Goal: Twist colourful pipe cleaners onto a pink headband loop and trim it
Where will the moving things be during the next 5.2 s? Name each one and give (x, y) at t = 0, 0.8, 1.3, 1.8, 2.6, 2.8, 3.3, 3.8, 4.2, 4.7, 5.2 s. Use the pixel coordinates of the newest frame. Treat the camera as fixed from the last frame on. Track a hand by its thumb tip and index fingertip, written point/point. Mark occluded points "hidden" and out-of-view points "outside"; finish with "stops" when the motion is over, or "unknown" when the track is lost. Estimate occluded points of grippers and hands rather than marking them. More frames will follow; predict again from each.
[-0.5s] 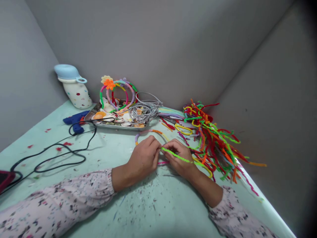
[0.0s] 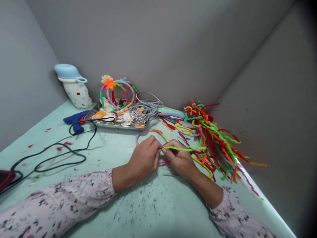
lime green pipe cleaner: (181, 149) (175, 138) (172, 139) (170, 139) (180, 143) (182, 147) (183, 151) (184, 152) (181, 152) (183, 149) (182, 149)
left hand: (158, 150)/(161, 151) (159, 150)/(161, 152) (160, 151)/(162, 153) (160, 152)/(163, 153) (162, 152)/(166, 151) (162, 151)/(166, 150) (161, 150)/(165, 150) (160, 149)/(164, 149) (158, 149)/(166, 145) stops

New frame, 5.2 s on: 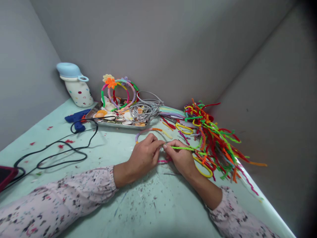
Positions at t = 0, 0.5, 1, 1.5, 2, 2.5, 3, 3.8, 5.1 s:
lime green pipe cleaner: (182, 148) (181, 151) (180, 156) (178, 159) (176, 153) (171, 142) (172, 141) (168, 136) (170, 136)
left hand: (158, 148)/(166, 145) (157, 147)/(164, 145) (157, 147)/(163, 145) (156, 147)/(159, 147) (157, 148)/(159, 148) (157, 150)/(160, 150) stops
right hand: (164, 145)/(166, 150) (168, 146)/(166, 144) (168, 148)/(162, 145) (169, 150)/(161, 145) (168, 150)/(163, 147) (165, 150)/(166, 152) (166, 150)/(164, 150) (164, 150)/(166, 149) (166, 144)/(166, 152)

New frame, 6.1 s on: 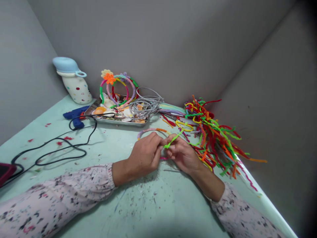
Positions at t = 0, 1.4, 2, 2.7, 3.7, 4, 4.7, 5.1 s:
lime green pipe cleaner: (173, 139) (179, 145) (178, 150) (176, 157) (168, 159) stops
left hand: (161, 148)/(164, 148) (160, 144)/(167, 140) (158, 143)/(166, 140) (156, 143)/(165, 140) (159, 143)/(165, 140) (158, 143)/(164, 140) (159, 143)/(161, 143) (159, 144)/(161, 144)
right hand: (171, 149)/(170, 142) (165, 143)/(168, 144) (168, 144)/(167, 143) (166, 146)/(165, 145) (165, 144)/(166, 148) (166, 144)/(165, 149) (168, 144)/(164, 141) (167, 144)/(165, 143)

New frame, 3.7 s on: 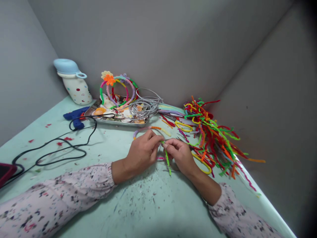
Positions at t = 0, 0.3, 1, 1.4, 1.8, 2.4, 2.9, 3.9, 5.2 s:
lime green pipe cleaner: (167, 159) (166, 158) (167, 159) (167, 160) (168, 153) (171, 134) (171, 135) (170, 136) (170, 137)
right hand: (164, 144)/(165, 148) (164, 144)/(164, 149) (167, 144)/(163, 141) (166, 144)/(164, 143) (166, 144)/(164, 144) (164, 143)/(166, 146) (165, 142)/(168, 149) (167, 141)/(167, 149) (169, 141)/(170, 142)

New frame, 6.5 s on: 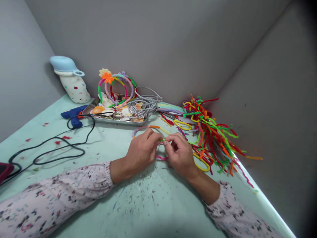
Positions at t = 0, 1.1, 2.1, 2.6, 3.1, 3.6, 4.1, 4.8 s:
lime green pipe cleaner: (164, 140) (163, 140) (163, 141) (168, 151) (167, 154) (163, 156) (162, 138) (164, 132)

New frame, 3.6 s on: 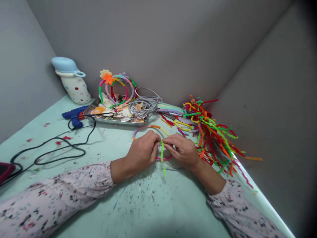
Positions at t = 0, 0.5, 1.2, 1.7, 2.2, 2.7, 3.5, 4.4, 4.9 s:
lime green pipe cleaner: (162, 156) (162, 139) (164, 132) (163, 136) (163, 136) (162, 135) (164, 133) (157, 128) (159, 132)
scissors with red and yellow handles: (194, 157) (194, 157) (194, 157) (194, 157) (194, 157) (194, 157) hidden (189, 147) (198, 139)
left hand: (157, 143)/(160, 144) (157, 144)/(160, 145) (157, 144)/(160, 144) (157, 144)/(160, 144) (158, 145)/(160, 146) (160, 144)/(161, 143) (159, 143)/(162, 143) (154, 134)/(154, 133) (157, 138)/(157, 137)
right hand: (165, 145)/(161, 143) (164, 144)/(163, 144) (163, 141)/(164, 146) (167, 135)/(164, 143) (164, 141)/(165, 146) (164, 138)/(163, 145) (170, 133)/(169, 144) (197, 153)/(187, 143) (202, 144)/(191, 135)

